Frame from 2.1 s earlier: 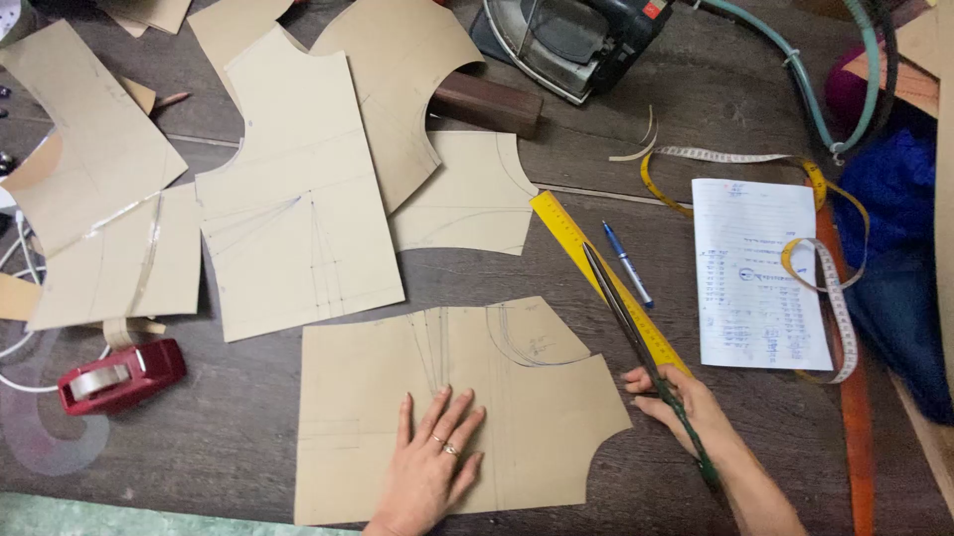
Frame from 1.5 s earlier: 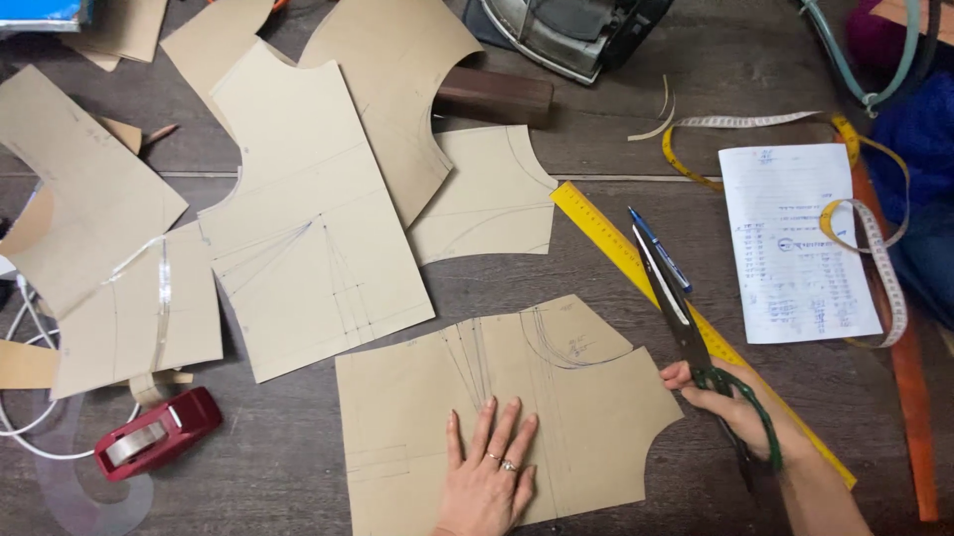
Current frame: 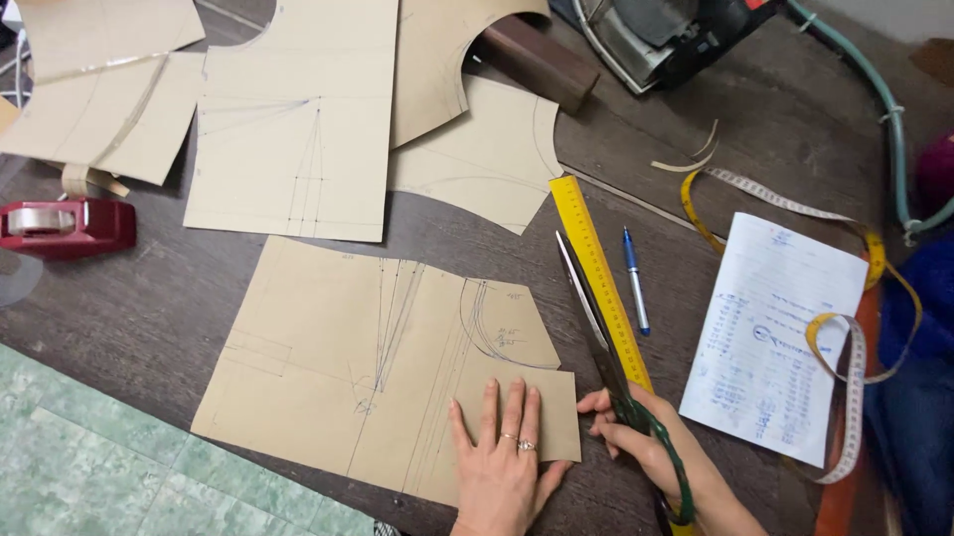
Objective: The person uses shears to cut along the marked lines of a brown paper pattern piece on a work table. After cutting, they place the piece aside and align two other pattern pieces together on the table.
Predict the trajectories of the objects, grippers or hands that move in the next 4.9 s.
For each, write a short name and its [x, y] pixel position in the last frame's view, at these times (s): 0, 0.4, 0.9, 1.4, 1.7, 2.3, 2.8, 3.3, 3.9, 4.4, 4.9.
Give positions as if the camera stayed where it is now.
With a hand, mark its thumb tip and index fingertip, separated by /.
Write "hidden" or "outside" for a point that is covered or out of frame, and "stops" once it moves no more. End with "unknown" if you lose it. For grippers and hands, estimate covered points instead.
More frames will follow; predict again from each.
large shears with green-wrapped handles: [622, 395] [632, 391] [693, 429] [698, 457] [694, 454] [684, 431] stops
brown paper bodice pattern piece: [391, 380] [391, 380] [387, 367] [388, 367] [394, 360] stops
left hand: [571, 458]/[534, 389] [557, 462]/[538, 389] [528, 447]/[534, 395] [549, 469]/[552, 408] [550, 474]/[564, 434] [537, 472]/[562, 443] stops
right hand: [594, 425]/[580, 409] [617, 423]/[599, 413] [745, 484]/[707, 428] [751, 499]/[711, 455] [733, 490]/[700, 447] [703, 449]/[686, 465] [710, 452]/[694, 465] stops

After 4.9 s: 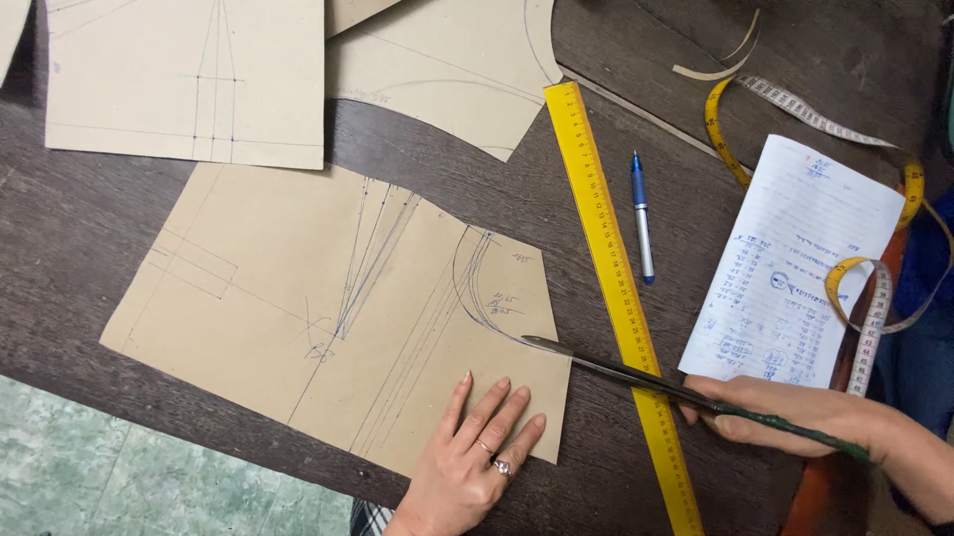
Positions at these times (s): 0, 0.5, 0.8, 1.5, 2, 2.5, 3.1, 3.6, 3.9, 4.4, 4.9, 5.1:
large shears with green-wrapped handles: [686, 395] [686, 396] [684, 394] [684, 395] [679, 395] [678, 394] [677, 395] [666, 395] [664, 398] [660, 405] stops
left hand: [518, 446]/[542, 417] [518, 443]/[544, 417] [517, 442]/[543, 417] [511, 441]/[544, 418] [514, 445]/[543, 419] [512, 445]/[541, 420] [514, 446]/[541, 422] [521, 443]/[538, 423] [445, 379]/[420, 319] [438, 371]/[418, 318] stops
right hand: [715, 423]/[691, 432] [700, 429]/[706, 429] [689, 427]/[698, 425] [683, 425]/[708, 424] [677, 422]/[677, 425] [672, 421]/[679, 428] [671, 421]/[684, 429] [658, 418]/[659, 431] [657, 423]/[672, 435] [651, 427]/[656, 434] [648, 427]/[657, 438] [645, 431]/[648, 442]

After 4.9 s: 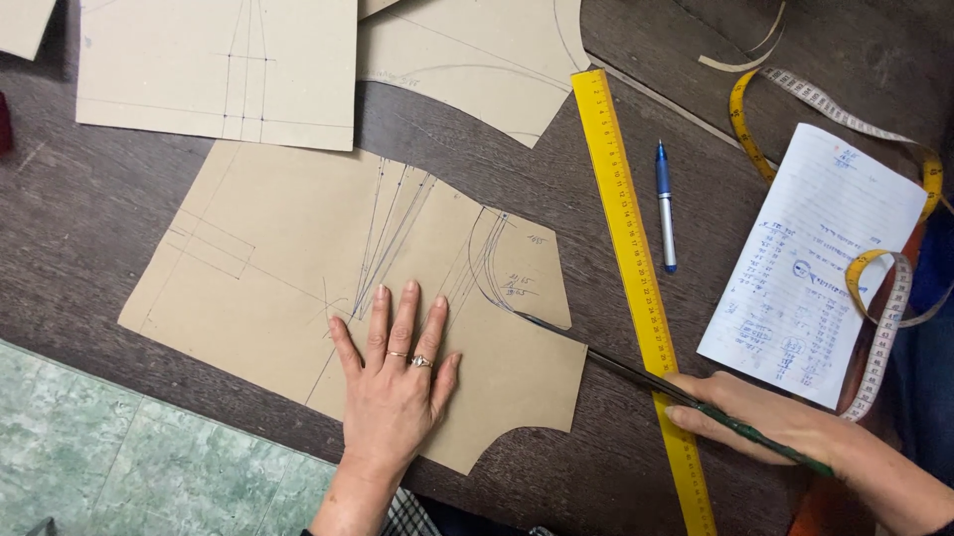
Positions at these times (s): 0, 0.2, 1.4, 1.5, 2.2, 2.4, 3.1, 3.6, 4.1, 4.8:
large shears with green-wrapped handles: [677, 393] [675, 398] [641, 416] [639, 419] [628, 426] [627, 428] [635, 433] [627, 429] [625, 432] [614, 436]
brown paper bodice pattern piece: [362, 304] [362, 304] [366, 303] [366, 303] [373, 292] stops
left hand: [458, 354]/[443, 299] [458, 353]/[443, 300] [453, 350]/[442, 298] [446, 344]/[444, 298] [437, 331]/[447, 295] stops
right hand: [667, 414]/[674, 426] [664, 418]/[666, 430] [631, 436]/[640, 451] [631, 437]/[644, 454] [617, 448]/[622, 464] [615, 448]/[623, 464] [633, 462]/[614, 430] [617, 448]/[610, 418] [615, 450]/[607, 466] [603, 457]/[587, 454]

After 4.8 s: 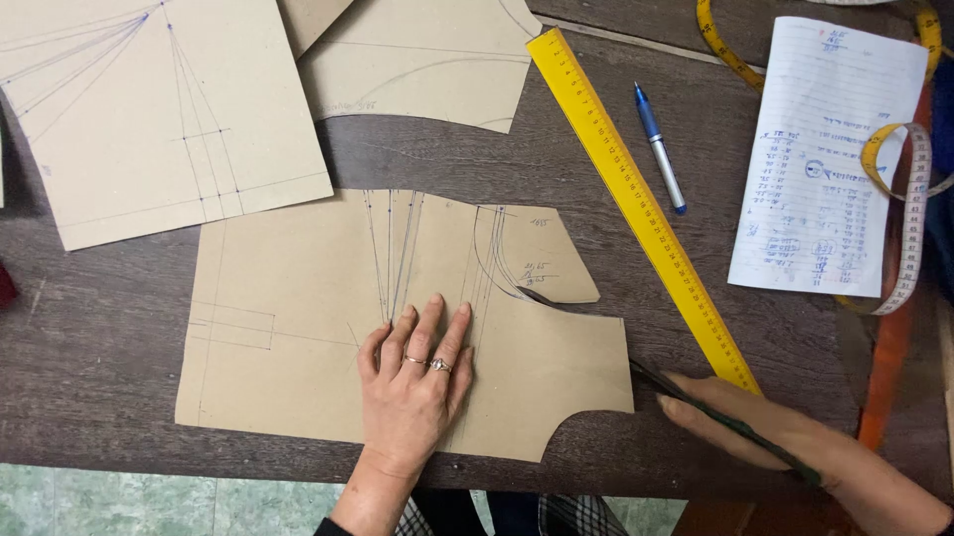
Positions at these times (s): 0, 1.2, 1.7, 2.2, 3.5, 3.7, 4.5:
large shears with green-wrapped handles: [668, 387] [650, 396] [646, 404] [642, 413] [637, 425] [636, 427] [618, 427]
right hand: [663, 411]/[647, 410] [634, 410]/[650, 449] [630, 418]/[635, 455] [624, 421]/[635, 458] [617, 427]/[595, 406] [609, 425]/[596, 445] [596, 423]/[565, 415]

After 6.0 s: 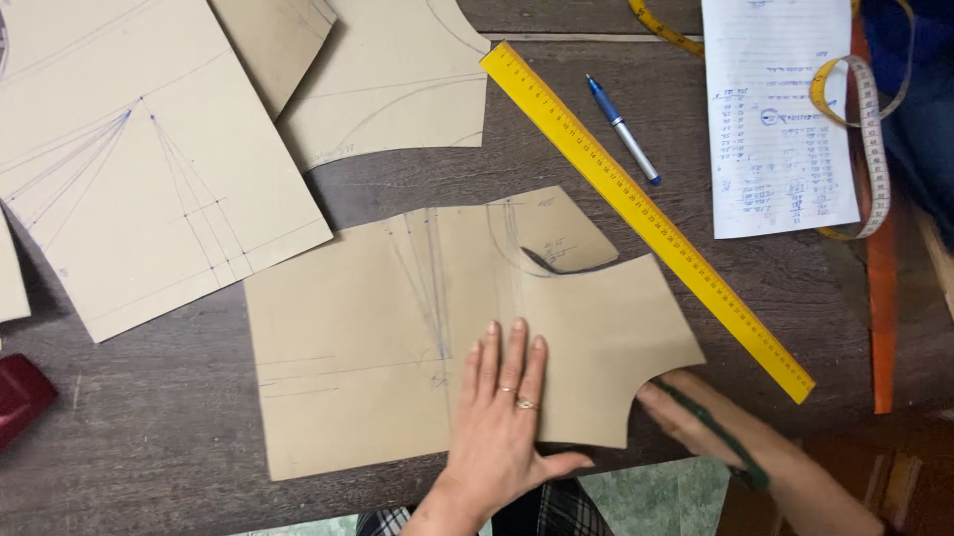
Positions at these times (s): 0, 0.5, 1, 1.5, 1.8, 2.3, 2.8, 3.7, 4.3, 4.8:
large shears with green-wrapped handles: [657, 383] [677, 358] [664, 350] [651, 349] [641, 350] [632, 356] [621, 357] [602, 358] [590, 365] [589, 366]
brown paper bodice pattern piece: [452, 337] [482, 320] [483, 320] [482, 316] [480, 315] [479, 314] [478, 312] [469, 309] [466, 302] [467, 297]
left hand: [593, 467]/[539, 339] [583, 426]/[587, 333] [570, 423]/[589, 336] [573, 421]/[585, 337] [569, 419]/[583, 337] [563, 425]/[583, 337] [559, 411]/[579, 334] [544, 391]/[573, 331] [535, 379]/[567, 324] [531, 375]/[564, 322]
right hand: [638, 389]/[635, 416] [663, 361]/[630, 361] [648, 354]/[655, 383] [638, 356]/[634, 379] [624, 352]/[642, 386] [616, 355]/[633, 395] [604, 354]/[616, 394] [584, 348]/[587, 394] [574, 356]/[570, 399] [566, 348]/[565, 393]

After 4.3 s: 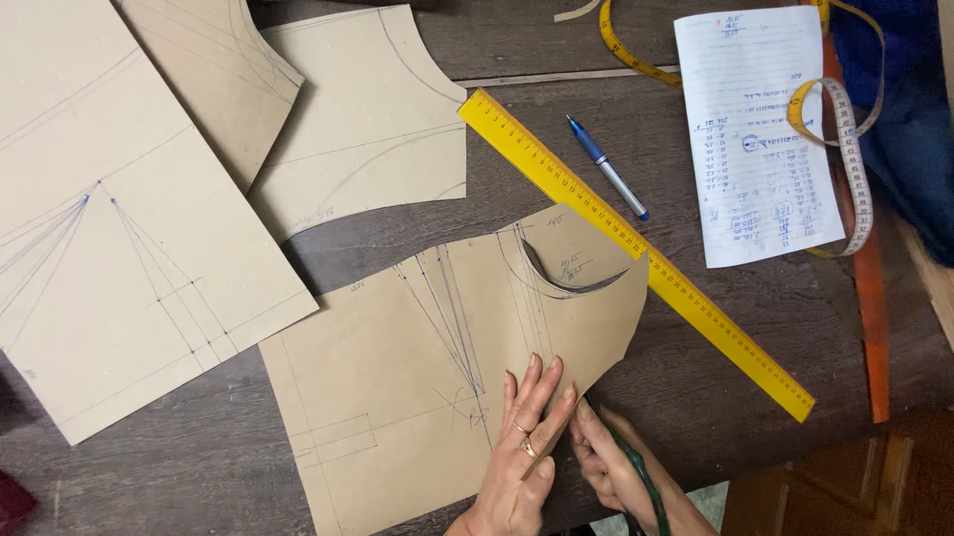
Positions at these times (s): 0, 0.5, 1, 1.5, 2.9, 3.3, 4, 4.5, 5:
large shears with green-wrapped handles: [596, 411] [594, 412] [593, 408] [594, 408] [629, 328] [697, 307] [689, 285] stops
brown paper bodice pattern piece: [467, 375] [468, 371] [467, 369] [465, 369] [459, 391] [454, 408] [449, 414] stops
left hand: [547, 460]/[574, 392] [543, 458]/[570, 391] [535, 459]/[566, 390] [530, 454]/[562, 386] [554, 530]/[566, 437] [580, 498]/[560, 411] [525, 344]/[515, 296] stops
right hand: [579, 404]/[578, 448] [570, 395]/[572, 441] [571, 398]/[567, 435] [570, 395]/[570, 430] [668, 359]/[707, 416] [702, 287]/[692, 323] [697, 305]/[712, 314] [697, 303]/[703, 324] [695, 305]/[721, 316]

